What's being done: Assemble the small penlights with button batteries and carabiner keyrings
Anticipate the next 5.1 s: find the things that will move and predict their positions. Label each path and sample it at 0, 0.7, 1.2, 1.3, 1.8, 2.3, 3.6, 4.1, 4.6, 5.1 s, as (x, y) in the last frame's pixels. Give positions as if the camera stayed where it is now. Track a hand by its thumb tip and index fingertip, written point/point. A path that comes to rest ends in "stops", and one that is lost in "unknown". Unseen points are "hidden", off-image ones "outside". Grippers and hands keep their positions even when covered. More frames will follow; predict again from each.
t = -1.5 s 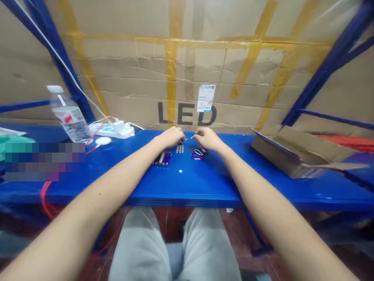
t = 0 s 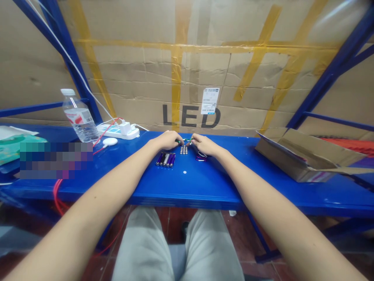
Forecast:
green penlight body: (178, 142) (177, 141) (168, 134) (164, 132) (149, 155) (154, 157) hidden hidden hidden hidden
carabiner keyring with end cap: (191, 143) (193, 140) (201, 138) (202, 138) (204, 138) (206, 139) (188, 140) (187, 140) (187, 139) (197, 140)
left hand: (177, 143)/(184, 145) (176, 144)/(183, 146) (173, 138)/(173, 134) (166, 135)/(167, 133) (156, 153)/(152, 152) (156, 156)/(157, 155) (185, 143)/(186, 142) (186, 143)/(184, 144) (186, 144)/(184, 146) (187, 147)/(188, 149)
right hand: (192, 140)/(192, 144) (193, 138)/(194, 141) (202, 135)/(201, 138) (203, 135)/(202, 138) (205, 135)/(205, 139) (208, 136)/(207, 140) (187, 142)/(186, 145) (189, 141)/(182, 142) (188, 142)/(183, 143) (187, 146)/(184, 139)

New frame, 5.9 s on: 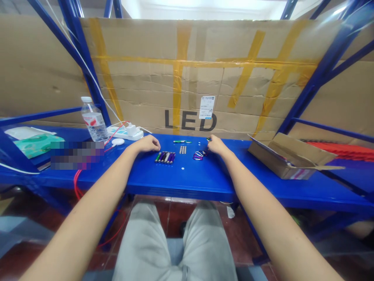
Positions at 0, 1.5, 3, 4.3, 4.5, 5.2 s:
green penlight body: (179, 142) (179, 142) (179, 142) (192, 135) (192, 136) (192, 138)
carabiner keyring with end cap: (207, 143) (209, 153) (209, 153) hidden hidden hidden
green carabiner keyring with end cap: (188, 142) (188, 142) (188, 142) (196, 139) (198, 143) (196, 139)
left hand: (159, 150)/(159, 150) (155, 144)/(158, 146) (157, 143)/(160, 145) (192, 137)/(193, 136) (193, 138)/(194, 138) (192, 140)/(191, 143)
right hand: (209, 143)/(206, 141) (212, 152)/(210, 150) (210, 150)/(211, 151) (195, 136)/(197, 137) (194, 141)/(195, 140) (194, 140)/(196, 141)

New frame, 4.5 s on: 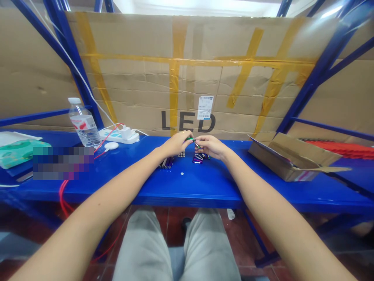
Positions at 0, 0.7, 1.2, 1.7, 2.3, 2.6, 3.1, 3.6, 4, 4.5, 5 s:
green penlight body: (191, 138) (191, 141) (190, 142) (189, 141) hidden hidden hidden (174, 139) (175, 139) (175, 140) hidden
left hand: (192, 140)/(193, 141) (191, 143)/(190, 145) (192, 142)/(189, 146) (193, 139)/(193, 144) (180, 143)/(182, 146) (182, 144)/(184, 147) (179, 145)/(181, 148) (174, 141)/(177, 143) (177, 139)/(179, 141) (176, 139)/(179, 141) (176, 144)/(184, 144)
right hand: (193, 143)/(194, 142) (193, 142)/(196, 143) (194, 143)/(195, 143) (193, 141)/(196, 141) (198, 142)/(199, 143) (198, 141)/(200, 142) (199, 141)/(200, 143) (201, 141)/(194, 141) (196, 144)/(193, 145) (199, 144)/(197, 144) (192, 145)/(191, 146)

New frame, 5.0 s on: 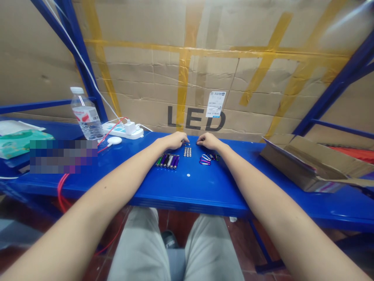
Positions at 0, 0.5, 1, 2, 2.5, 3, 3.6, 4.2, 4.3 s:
green penlight body: hidden hidden hidden (181, 136) (153, 143) (152, 158) (155, 160) stops
green carabiner keyring with end cap: hidden hidden hidden hidden (210, 141) (208, 141) (208, 142) (196, 143) (188, 142)
left hand: (182, 142)/(190, 143) (182, 143)/(190, 147) (182, 143)/(190, 146) (184, 140)/(187, 138) (161, 142)/(160, 141) (159, 154)/(154, 153) (159, 159)/(159, 156) (172, 137)/(172, 137) (183, 143)/(183, 139)
right hand: (198, 144)/(197, 145) (195, 144)/(194, 145) (193, 145)/(191, 146) (197, 143)/(192, 145) (213, 141)/(205, 140) (210, 141)/(203, 140) (210, 142)/(202, 141) (195, 143)/(188, 136) (187, 146)/(184, 141)

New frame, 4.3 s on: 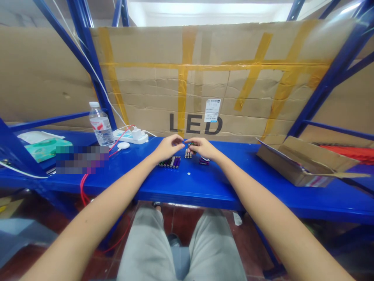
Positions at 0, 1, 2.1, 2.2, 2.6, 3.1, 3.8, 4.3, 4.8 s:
green carabiner keyring with end cap: (188, 144) (183, 141) (184, 141) (183, 141) (186, 143) (185, 143) (205, 139) (213, 142) (214, 141)
left hand: (184, 146)/(184, 142) (184, 144)/(181, 144) (185, 143)/(182, 144) (185, 143)/(182, 145) (185, 144)/(183, 146) (185, 146)/(183, 148) (163, 145)/(163, 145) (161, 154)/(164, 155) (160, 151)/(164, 153)
right hand: (188, 148)/(185, 144) (187, 146)/(185, 148) (186, 145)/(179, 143) (186, 144)/(179, 144) (186, 146)/(181, 145) (187, 145)/(182, 143) (204, 139)/(202, 141) (212, 145)/(210, 143) (213, 145)/(210, 143)

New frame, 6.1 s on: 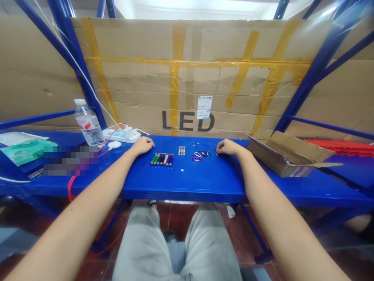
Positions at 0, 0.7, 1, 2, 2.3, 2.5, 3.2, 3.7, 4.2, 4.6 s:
green carabiner keyring with end cap: (219, 153) (212, 155) stops
left hand: (152, 145)/(154, 148) (151, 145)/(154, 148) (151, 145)/(154, 147) (151, 145)/(154, 148) (152, 145)/(154, 148) (151, 145)/(154, 148) (155, 147)/(156, 148) (157, 154)/(157, 153) stops

